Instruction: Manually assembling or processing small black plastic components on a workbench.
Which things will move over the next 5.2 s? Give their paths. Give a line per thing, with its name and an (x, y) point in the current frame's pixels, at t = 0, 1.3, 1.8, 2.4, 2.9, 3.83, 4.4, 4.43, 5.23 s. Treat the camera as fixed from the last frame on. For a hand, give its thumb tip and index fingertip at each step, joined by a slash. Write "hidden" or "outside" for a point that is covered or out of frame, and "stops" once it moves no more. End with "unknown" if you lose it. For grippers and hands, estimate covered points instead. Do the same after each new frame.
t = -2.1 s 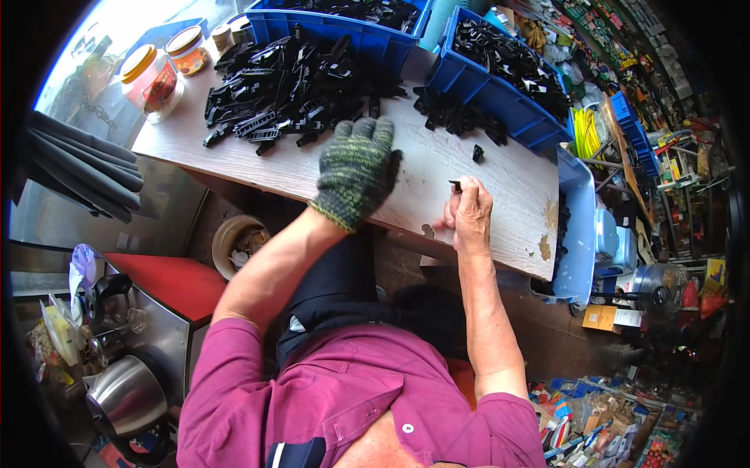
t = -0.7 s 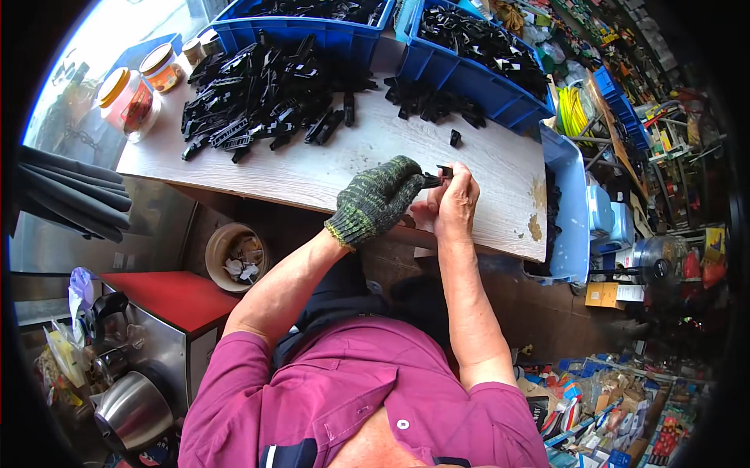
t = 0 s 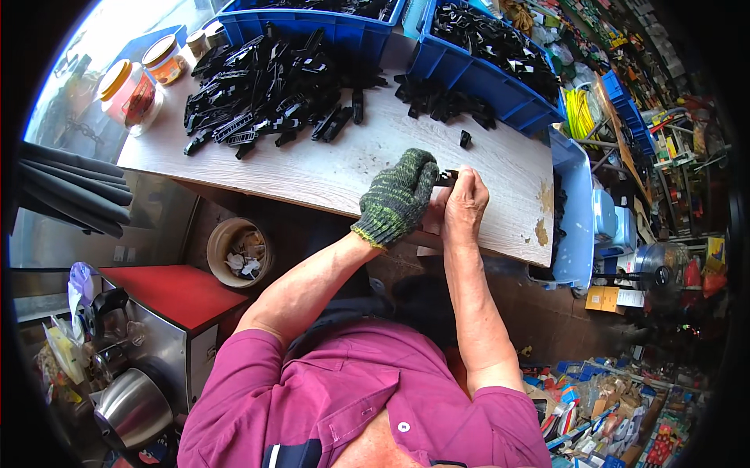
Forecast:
small black plastic clip: (465, 139) (465, 139) (464, 132) (419, 172) (413, 176) (440, 174) (475, 171) (488, 169) hidden
long black plastic housing: (337, 123) (367, 123) (394, 151) (372, 142) (372, 142) (432, 180) (465, 170) (479, 168) hidden
long black plastic housing: (357, 106) (357, 106) (357, 106) (357, 106) (357, 106) (357, 106) (386, 126) (388, 127) (412, 145)
left hand: (432, 170)/(429, 162) (359, 155)/(365, 140) (381, 161)/(395, 144) (412, 174)/(417, 157) (408, 162)/(403, 146) (419, 179)/(420, 156) (393, 129)/(401, 108) (381, 124)/(391, 103) (400, 160)/(410, 147)
right hand: (463, 168)/(453, 187) (502, 147)/(504, 159) (461, 135)/(469, 145) (426, 164)/(414, 178) (422, 166)/(415, 173) (455, 163)/(442, 179) (490, 162)/(479, 178) (504, 161)/(493, 178) (489, 123)/(495, 125)

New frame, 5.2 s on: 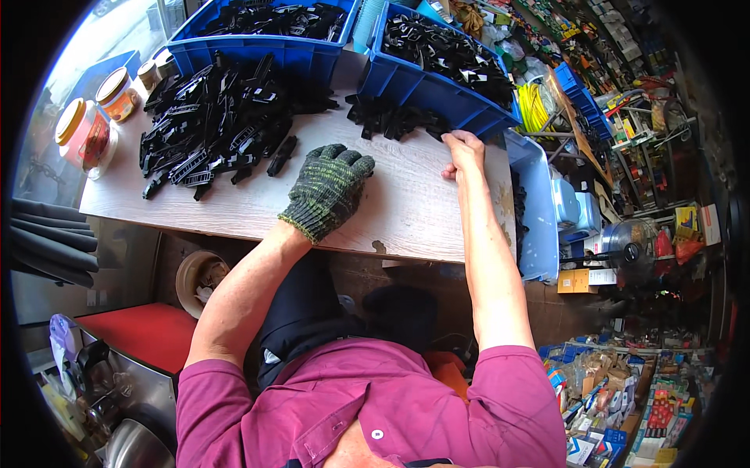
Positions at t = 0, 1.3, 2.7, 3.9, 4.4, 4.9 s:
long black plastic housing: (368, 171) (348, 168) (400, 202) (404, 201) (404, 203) (418, 199)
small black plastic clip: (438, 133) (395, 190) (407, 196) (413, 195) (414, 196) (423, 193)
left hand: (357, 182)/(366, 169) (388, 194)/(392, 176) (396, 199)/(396, 181) (389, 194)/(390, 180) (389, 197)/(391, 184) (411, 197)/(407, 180)
right hand: (444, 133)/(449, 133) (401, 186)/(390, 194) (423, 185)/(415, 202) (426, 185)/(416, 200) (428, 185)/(414, 199) (431, 188)/(424, 204)

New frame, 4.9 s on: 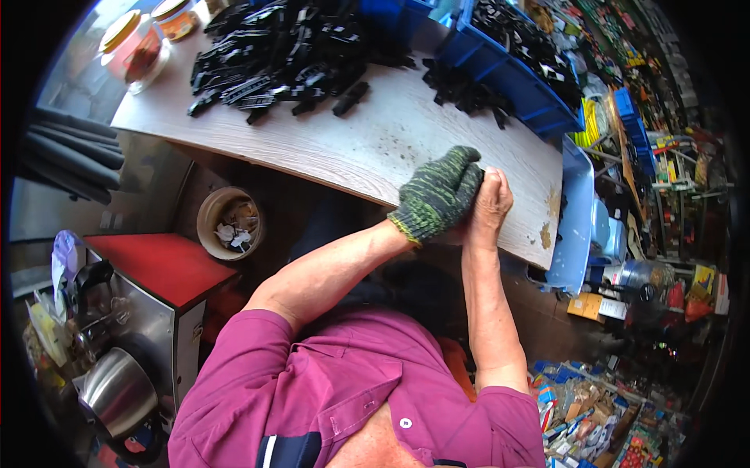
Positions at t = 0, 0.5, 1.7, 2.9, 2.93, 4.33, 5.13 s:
long black plastic housing: hidden hidden (404, 126) (424, 142) (425, 142) (399, 136) (453, 159)
small black plastic clip: hidden hidden hidden (496, 121) (496, 120) (458, 160) (476, 165)
left hand: (474, 172)/(471, 155) (273, 99)/(275, 81) (387, 136)/(393, 114) (411, 147)/(412, 134) (411, 147)/(411, 134) (447, 145)/(448, 145) (438, 161)/(436, 151)
right hand: (492, 169)/(481, 183) (491, 161)/(478, 180) (495, 166)/(479, 180) (505, 111)/(503, 120) (504, 110)/(502, 119) (464, 154)/(458, 159) (491, 159)/(477, 172)

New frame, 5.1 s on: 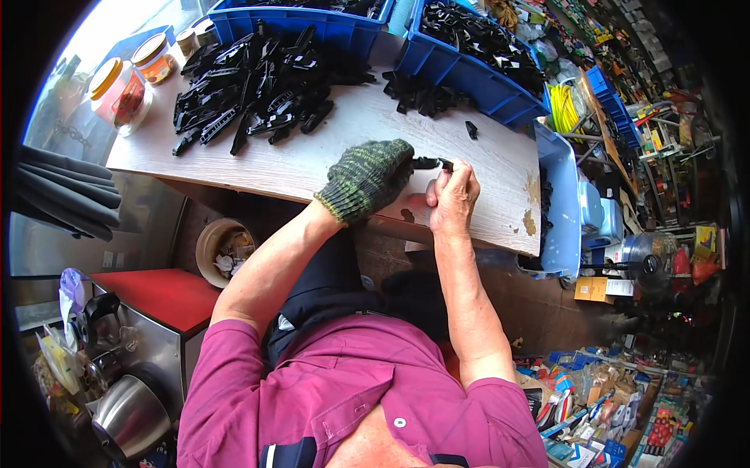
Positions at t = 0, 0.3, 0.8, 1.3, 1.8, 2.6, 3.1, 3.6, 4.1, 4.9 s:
long black plastic housing: (423, 163) (434, 173) (444, 177) (433, 176) (433, 175) (432, 175) (431, 175) (502, 160) hidden hidden
small black plastic clip: (446, 165) (445, 167) (451, 173) (441, 170) (437, 169) (440, 172) (442, 174) (510, 164) hidden hidden
long black plastic housing: (316, 117) (316, 117) (316, 117) (316, 117) (316, 117) (316, 117) (316, 117) (356, 149) (387, 145) (393, 145)
small black plastic clip: (471, 130) (471, 130) (471, 130) (471, 130) (471, 130) (471, 130) (471, 130) (471, 130) (471, 130) (416, 157)
left hand: (408, 167)/(406, 157) (416, 175)/(417, 163) (433, 176)/(434, 162) (423, 177)/(426, 166) (427, 178)/(423, 170) (431, 176)/(432, 158) (416, 153)/(398, 133) (357, 143)/(345, 136) (370, 156)/(380, 142) (413, 173)/(411, 145)
right hand: (460, 157)/(448, 171) (460, 159)/(447, 172) (463, 163)/(451, 176) (454, 162)/(443, 177) (449, 163)/(438, 183) (451, 163)/(444, 179) (450, 163)/(445, 184) (520, 158)/(508, 176) (500, 137)/(499, 150) (423, 152)/(421, 159)

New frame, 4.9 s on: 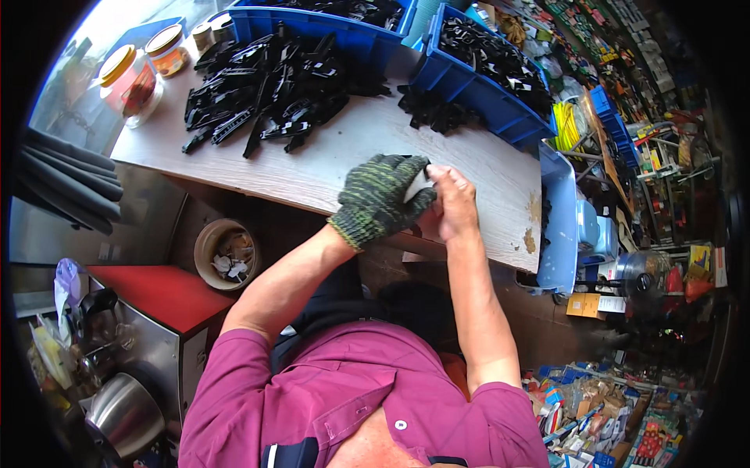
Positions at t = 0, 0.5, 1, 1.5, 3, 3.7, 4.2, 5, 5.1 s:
long black plastic housing: (404, 160) (389, 160) (420, 179) (427, 186) (479, 186) hidden hidden hidden hidden
small black plastic clip: (427, 173) (423, 186) (447, 181) (437, 182) (489, 190) hidden hidden hidden hidden
small black plastic clip: hidden hidden hidden hidden hidden (445, 162) (451, 174) (424, 185) (427, 185)
left hand: (422, 189)/(422, 161) (415, 198)/(413, 185) (405, 189)/(408, 176) (416, 187)/(419, 175) (410, 116)/(410, 112) (441, 160)/(442, 146) (447, 184)/(448, 168) (401, 189)/(404, 158) (388, 178)/(382, 146)
right hand: (432, 168)/(429, 174) (427, 171)/(424, 186) (459, 172)/(445, 189) (451, 175)/(435, 182) (498, 185)/(485, 198) (461, 159)/(448, 171) (459, 168)/(451, 178) (435, 171)/(425, 192) (437, 172)/(427, 191)

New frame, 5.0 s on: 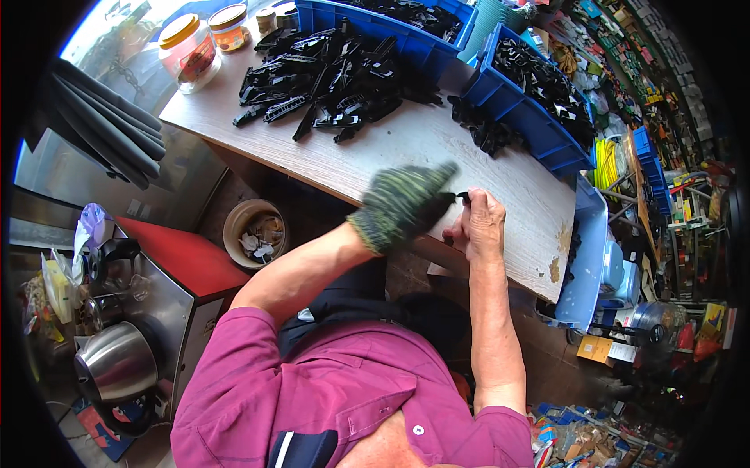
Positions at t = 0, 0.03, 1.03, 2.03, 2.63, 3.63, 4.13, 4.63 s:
small black plastic clip: (463, 197) (465, 196) (470, 196) (476, 200) (488, 205) hidden hidden hidden
long black plastic housing: hidden hidden (366, 126) (465, 203) (479, 205) hidden hidden hidden
long black plastic housing: hidden hidden hidden (371, 126) (371, 126) (394, 138) (430, 161) (428, 153)
small black plastic clip: hidden hidden hidden hidden hidden hidden (502, 147) (491, 182)
left hand: (440, 196)/(448, 166) (429, 183)/(428, 152) (353, 150)/(352, 127) (455, 199)/(458, 187) (459, 197)/(460, 177) (389, 144)/(391, 134) (419, 170)/(432, 158) (425, 158)/(419, 150)
right hand: (475, 184)/(463, 203) (477, 185)/(464, 202) (486, 187)/(472, 204) (493, 195)/(475, 204) (505, 200)/(492, 213) (489, 150)/(497, 159) (497, 149)/(499, 161) (498, 172)/(490, 189)

